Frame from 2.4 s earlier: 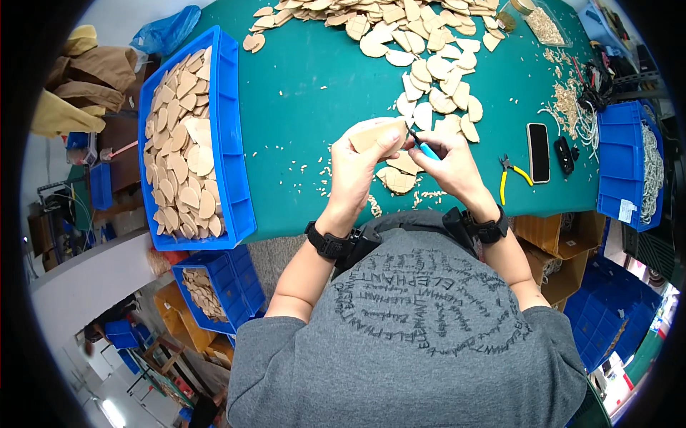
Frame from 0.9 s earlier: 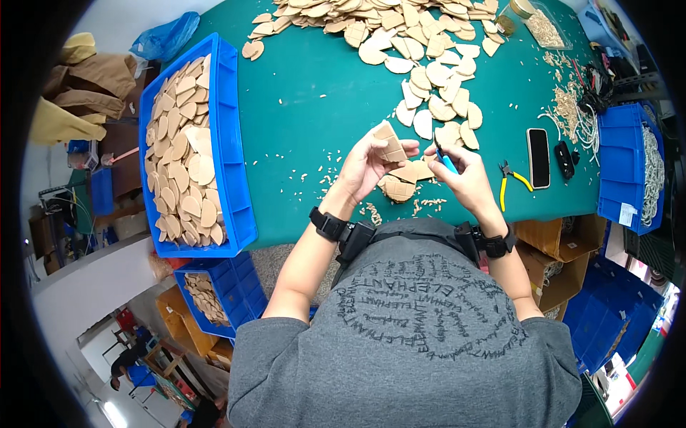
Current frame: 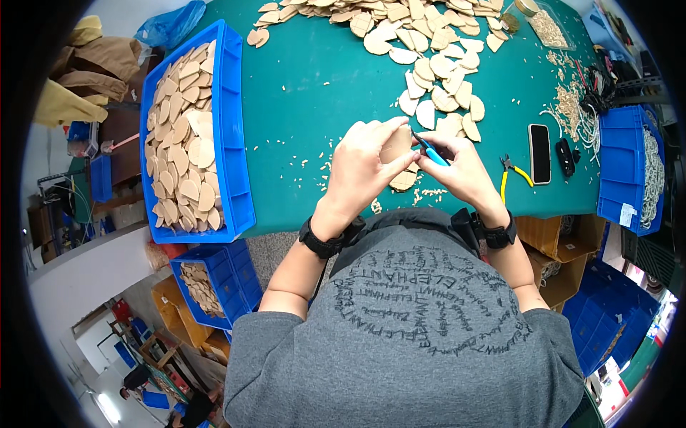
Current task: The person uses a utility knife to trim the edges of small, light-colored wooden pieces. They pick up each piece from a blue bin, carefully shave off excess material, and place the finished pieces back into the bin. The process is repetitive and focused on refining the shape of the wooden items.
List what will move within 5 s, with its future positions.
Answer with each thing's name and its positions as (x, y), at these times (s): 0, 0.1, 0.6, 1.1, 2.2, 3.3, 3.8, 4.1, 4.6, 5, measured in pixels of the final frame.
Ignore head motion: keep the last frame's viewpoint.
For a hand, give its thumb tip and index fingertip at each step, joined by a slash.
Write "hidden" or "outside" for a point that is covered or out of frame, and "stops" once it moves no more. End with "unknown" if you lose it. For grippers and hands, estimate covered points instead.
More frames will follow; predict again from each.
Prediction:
blue-handled cutters: (432, 153) (432, 152) (430, 152) (447, 141) (449, 147) (434, 149) (435, 145) (436, 145) (432, 144) (447, 142)
half-round wooden piece: (405, 159) (405, 159) (405, 159) (405, 159) (405, 159) (390, 131) (392, 132) (392, 132) (390, 131) (240, 72)
left hand: (414, 156)/(404, 120) (414, 155)/(405, 119) (412, 153)/(403, 118) (379, 120)/(378, 118) (329, 95)/(323, 91) (394, 127)/(386, 124) (398, 130)/(389, 125) (400, 131)/(389, 125) (396, 129)/(386, 124) (236, 81)/(243, 76)
right hand: (420, 160)/(415, 142) (420, 159)/(415, 143) (420, 157)/(417, 147) (433, 149)/(428, 142) (435, 153)/(432, 144) (421, 155)/(420, 141) (422, 151)/(420, 141) (422, 149)/(420, 142) (420, 147)/(419, 143) (430, 146)/(427, 140)

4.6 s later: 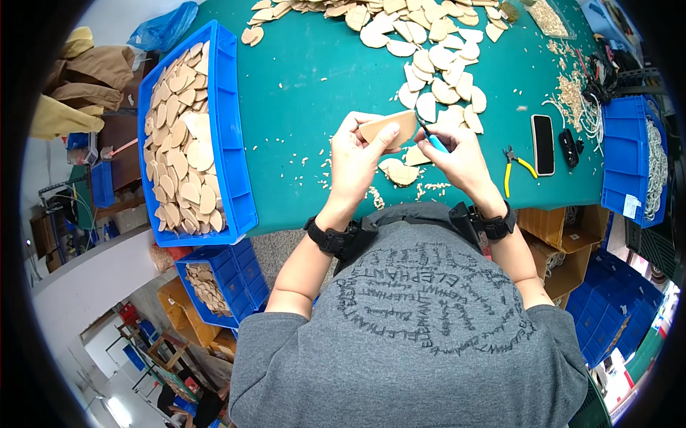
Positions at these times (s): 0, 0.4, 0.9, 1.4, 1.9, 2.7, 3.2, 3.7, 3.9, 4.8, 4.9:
blue-handled cutters: (433, 139) (448, 137) (459, 138) (435, 145) (441, 147) (437, 139) (436, 135) (435, 134) (446, 131) (451, 140) (446, 145)
half-round wooden piece: (389, 128) (236, 74) hidden hidden hidden hidden hidden hidden hidden hidden hidden
half-round wooden piece: (403, 173) (403, 173) (404, 172) (394, 132) (386, 117) (390, 123) (392, 125) (390, 123) (351, 110) hidden hidden
half-round wooden piece: hidden hidden hidden (391, 175) (391, 175) (391, 175) (391, 175) (391, 175) (391, 175) (389, 158) (374, 135)
left hand: (395, 126)/(385, 120) (229, 83)/(237, 77) (397, 174)/(399, 151) (393, 136)/(398, 138) (385, 120)/(381, 109) (392, 128)/(376, 119) (397, 129)/(376, 118) (392, 127)/(374, 118) (348, 108)/(338, 101) (394, 165)/(387, 155) (387, 141)/(384, 137)
right hand: (421, 143)/(419, 138) (430, 141)/(428, 135) (442, 143)/(441, 138) (420, 152)/(419, 143) (424, 151)/(423, 141) (420, 145)/(419, 133) (421, 141)/(420, 136) (422, 138)/(420, 135) (428, 135)/(427, 129) (436, 147)/(434, 141) (431, 151)/(429, 144)

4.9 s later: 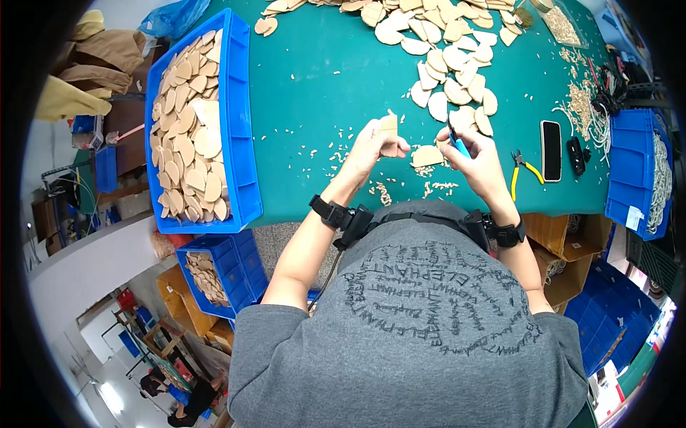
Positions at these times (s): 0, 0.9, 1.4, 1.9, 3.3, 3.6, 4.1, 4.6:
blue-handled cutters: (458, 143) (446, 143) (444, 143) (458, 142) (455, 139) (454, 140) (455, 133) (469, 136)
half-round wooden piece: (388, 128) (408, 132) (405, 132) hidden hidden hidden hidden hidden
half-round wooden piece: (428, 156) (428, 156) (428, 156) (428, 156) (414, 126) (413, 127) (403, 124) hidden
left hand: (399, 137)/(396, 132) (411, 132)/(406, 115) (410, 132)/(405, 116) (204, 79)/(206, 82) (420, 131)/(404, 121) (421, 132)/(404, 123) (405, 128)/(392, 121) (311, 73)/(307, 70)
right hand: (443, 148)/(441, 142) (432, 149)/(429, 141) (432, 149)/(430, 144) (442, 147)/(440, 142) (440, 145)/(440, 131) (441, 145)/(440, 136) (440, 139)/(438, 133) (454, 138)/(454, 134)

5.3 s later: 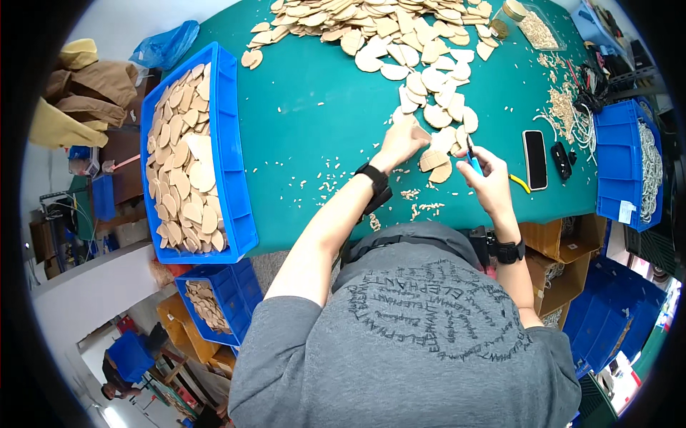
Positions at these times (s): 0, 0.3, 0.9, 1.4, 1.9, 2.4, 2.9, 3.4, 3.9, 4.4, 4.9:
blue-handled cutters: (473, 159) (442, 160) (433, 160) (439, 157) (465, 155) (474, 162) (434, 162) (433, 162) (431, 162) (455, 154) (499, 158)
half-round wooden piece: (411, 123) (392, 143) (388, 152) (342, 141) hidden hidden hidden hidden hidden hidden hidden
half-round wooden piece: (433, 159) (433, 159) (433, 159) (433, 159) (433, 159) (416, 139) (389, 151) (392, 156) (388, 155) hidden hidden
left hand: (423, 142)/(419, 123) (405, 145)/(407, 134) (406, 151)/(407, 140) (356, 136)/(359, 122) (372, 132)/(366, 125) (424, 145)/(424, 141) (396, 143)/(395, 138) (404, 151)/(398, 141) (397, 149)/(392, 141) (217, 126)/(218, 125) (448, 146)/(434, 134)
right hand: (459, 163)/(459, 155) (428, 164)/(428, 150) (420, 167)/(418, 155) (422, 163)/(422, 154) (448, 159)/(448, 150) (458, 167)/(458, 153) (417, 170)/(415, 157) (418, 170)/(417, 154) (417, 167)/(415, 160) (444, 162)/(442, 154) (482, 162)/(482, 152)

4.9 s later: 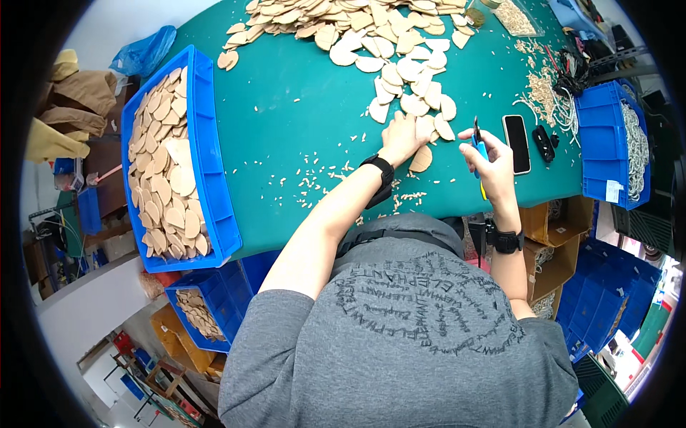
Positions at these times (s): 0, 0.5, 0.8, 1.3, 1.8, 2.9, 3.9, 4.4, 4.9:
blue-handled cutters: (478, 142) (438, 146) (409, 146) (406, 149) (406, 149) (446, 143) (413, 148) stops
half-round wooden piece: (423, 127) (382, 119) (354, 138) (361, 152) (362, 153) hidden hidden hidden hidden
half-round wooden piece: (378, 110) (378, 110) (378, 110) (378, 110) (378, 110) (378, 110) (365, 147) stops
left hand: (427, 134)/(412, 124) (379, 129)/(384, 128) (354, 139)/(358, 123) (370, 155)/(370, 126) (368, 155)/(369, 127) (283, 103)/(275, 100) (380, 150)/(373, 122) (379, 152)/(374, 126) (379, 151)/(376, 128)
right hand: (461, 147)/(461, 137) (424, 152)/(423, 140) (395, 155)/(393, 141) (393, 159)/(391, 140) (394, 160)/(393, 144) (429, 148)/(428, 141) (400, 157)/(398, 145) stops

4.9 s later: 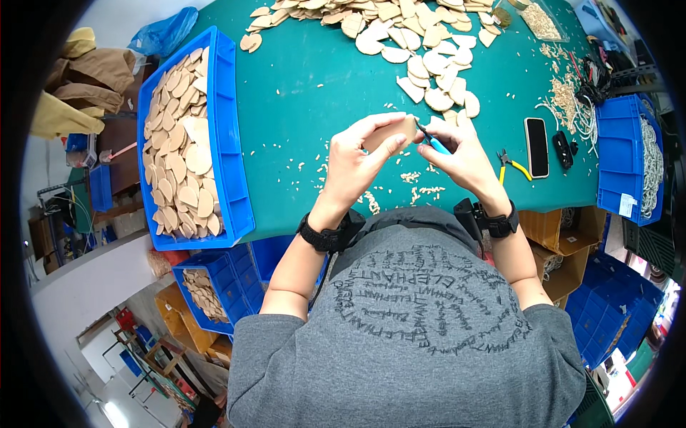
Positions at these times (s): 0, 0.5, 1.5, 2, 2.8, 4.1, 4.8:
blue-handled cutters: (433, 141) (448, 138) (480, 144) (446, 147) (365, 160) (333, 159) hidden
half-round wooden piece: (390, 135) (237, 97) hidden hidden hidden hidden hidden
half-round wooden piece: (411, 90) (411, 90) (453, 100) (429, 141) (277, 186) hidden hidden
left hand: (403, 141)/(401, 118) (242, 99)/(223, 95) (432, 102)/(434, 94) (414, 133)/(418, 122) (326, 159)/(333, 145) (160, 230)/(146, 236) (212, 225)/(209, 226)
right hand: (420, 151)/(417, 141) (434, 147)/(432, 139) (469, 148)/(465, 134) (435, 156)/(432, 137) (352, 171)/(349, 158) (322, 170)/(325, 161) (344, 126)/(352, 104)

